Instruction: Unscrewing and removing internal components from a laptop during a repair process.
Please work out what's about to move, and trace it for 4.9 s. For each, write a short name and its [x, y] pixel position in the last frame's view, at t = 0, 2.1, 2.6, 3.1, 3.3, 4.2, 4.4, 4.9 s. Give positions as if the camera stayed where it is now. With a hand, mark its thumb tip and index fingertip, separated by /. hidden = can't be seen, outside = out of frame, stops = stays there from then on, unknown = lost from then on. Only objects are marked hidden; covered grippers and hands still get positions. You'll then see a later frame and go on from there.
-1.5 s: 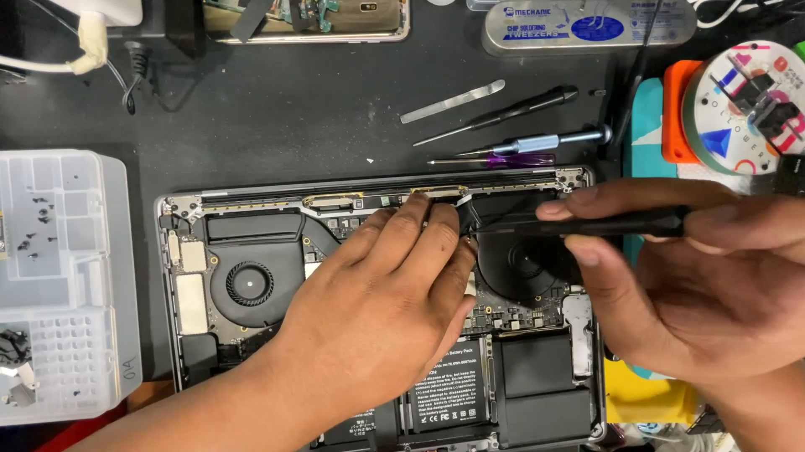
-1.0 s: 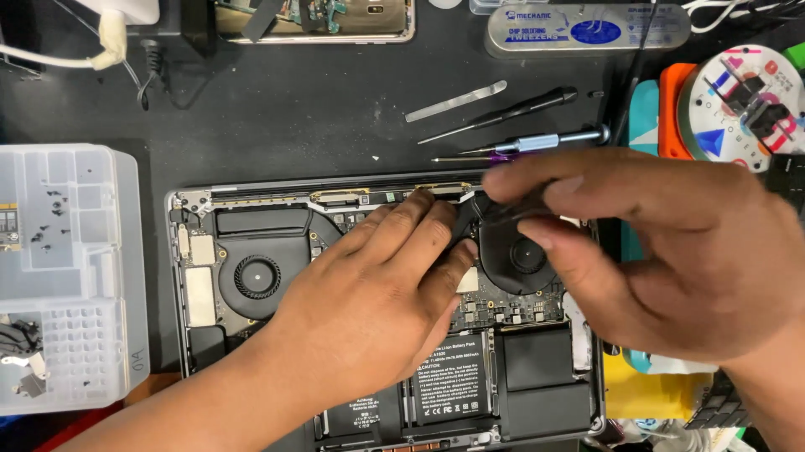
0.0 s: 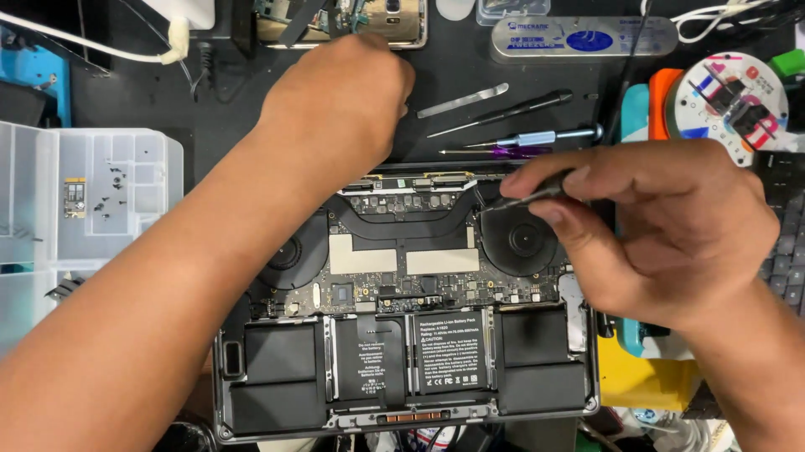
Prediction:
black-handled screwdriver: [535, 195] [540, 442] outside outside outside [546, 219] [547, 126] [462, 104]
small beige putty blob: hidden [381, 434] [386, 433] [388, 429] [389, 431] [371, 432] [379, 450] outside
left hand: [371, 114]/[380, 119] [374, 437]/[401, 434] [383, 439]/[398, 439] [384, 440]/[398, 436] [384, 436]/[405, 438] [371, 439]/[394, 444] outside outside
right hand: [551, 202]/[594, 185] [652, 408]/[574, 396] outside/[633, 437] outside/[636, 440] outside/[602, 431] [639, 384]/[627, 366] [575, 108]/[634, 93] [520, 109]/[506, 91]

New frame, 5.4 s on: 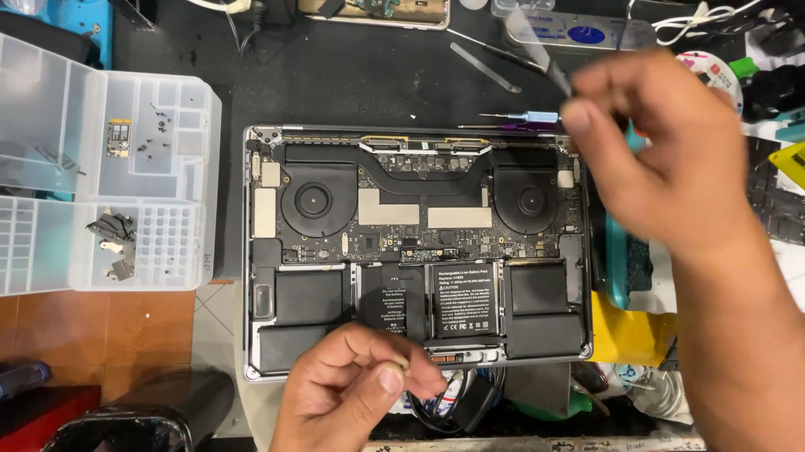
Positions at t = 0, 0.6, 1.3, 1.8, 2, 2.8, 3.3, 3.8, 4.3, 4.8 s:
black-handled screwdriver: [556, 75] [629, 356] [578, 400] [574, 406] [575, 407] [605, 259] [588, 242] [586, 243] [570, 227] [571, 235]
small beige putty blob: [396, 368] [449, 349] [466, 360] [468, 359] [469, 360] hidden hidden hidden hidden hidden
left hand: [398, 370]/[404, 375] [446, 356]/[455, 353] [465, 361]/[476, 361] [468, 362]/[480, 363] [467, 364]/[481, 358] [507, 448]/[516, 412] [498, 448]/[509, 412] [500, 446]/[508, 409] [497, 447]/[507, 415] [496, 442]/[502, 428]
right hand: [574, 112]/[581, 104] [653, 347]/[677, 323] [657, 393]/[588, 360] outside/[633, 410] outside/[619, 409] [594, 263]/[659, 246] [580, 253]/[665, 240] [576, 260]/[644, 238] [542, 246]/[623, 230] [550, 248]/[620, 242]

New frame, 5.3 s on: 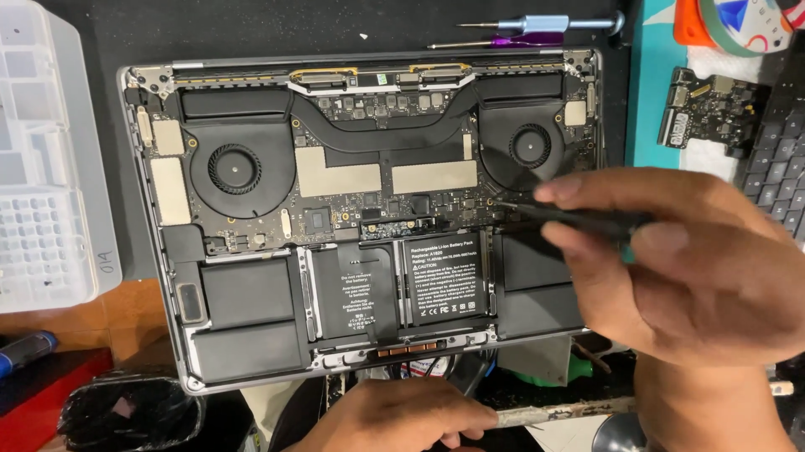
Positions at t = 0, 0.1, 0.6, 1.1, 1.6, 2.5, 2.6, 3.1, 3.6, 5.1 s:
black-handled screwdriver: [581, 220] [577, 226] [579, 215] [596, 202] [586, 216] [628, 252] [624, 252] [621, 249] [620, 249] [590, 222]
left hand: outside/[498, 432] outside/[497, 430] outside/[499, 430] [477, 283]/[463, 209] [454, 270]/[468, 208] [451, 265]/[465, 213] [451, 266]/[465, 211] [451, 268]/[465, 215] stops
right hand: [561, 251]/[645, 239] [546, 247]/[648, 244] [592, 229]/[665, 221] [557, 210]/[679, 202] [550, 229]/[658, 230] [611, 259]/[605, 221] [638, 278]/[595, 214] [624, 272]/[591, 214] [626, 287]/[583, 210] [577, 224]/[574, 196]

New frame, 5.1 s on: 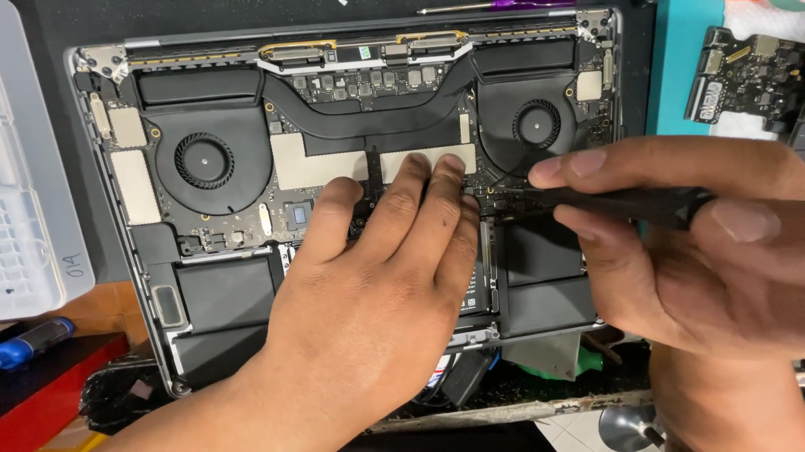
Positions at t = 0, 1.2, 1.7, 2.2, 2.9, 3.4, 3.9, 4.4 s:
right hand: [589, 206]/[586, 174] [603, 209]/[577, 169] [595, 224]/[594, 164] [575, 227]/[597, 170] [574, 241]/[674, 189] [596, 215]/[572, 152] [583, 218]/[600, 178] [605, 202]/[642, 212]

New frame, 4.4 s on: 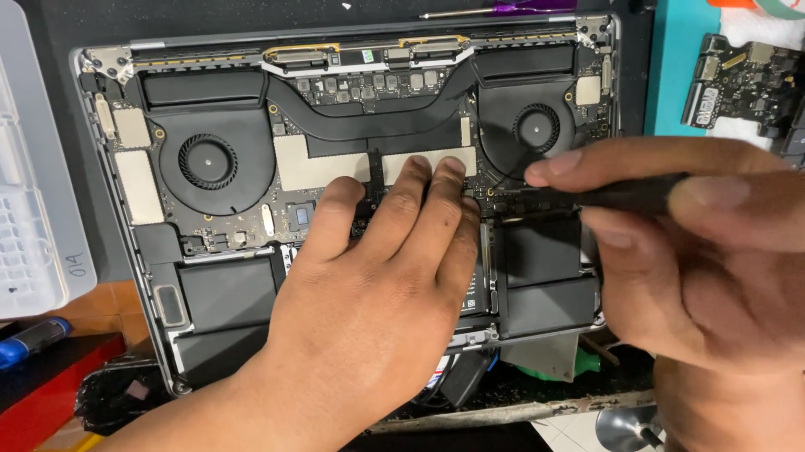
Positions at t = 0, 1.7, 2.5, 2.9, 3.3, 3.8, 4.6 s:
black-handled screwdriver: [599, 196] hidden outside stops
purple screwdriver: [507, 9] [507, 9] [517, 3] [567, 63] [658, 173] [598, 175] [571, 204]
right hand: [603, 205]/[639, 215] outside outside unknown

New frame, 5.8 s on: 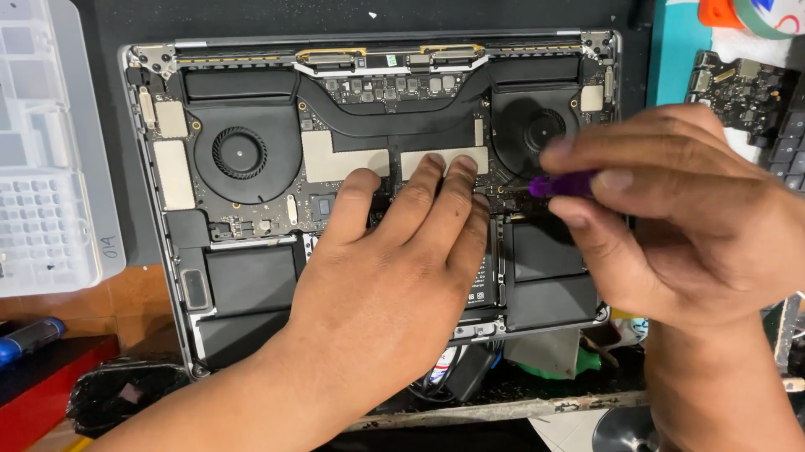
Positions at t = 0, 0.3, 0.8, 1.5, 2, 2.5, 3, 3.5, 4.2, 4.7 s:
purple screwdriver: [560, 186] [565, 189] [564, 185] [564, 186] [512, 175] [466, 165] [16, 243] [28, 246] [24, 247] [20, 249]
tiny screw: hidden hidden hidden hidden hidden [378, 192] outside outside outside outside
left hand: [453, 256]/[472, 199] [453, 256]/[469, 199] [450, 258]/[470, 199] [457, 291]/[483, 232] outside/[147, 414] outside/[38, 386] outside outside outside outside
right hand: [549, 214]/[606, 186] [556, 210]/[615, 202] [562, 212]/[616, 194] [577, 202]/[630, 195] unknown

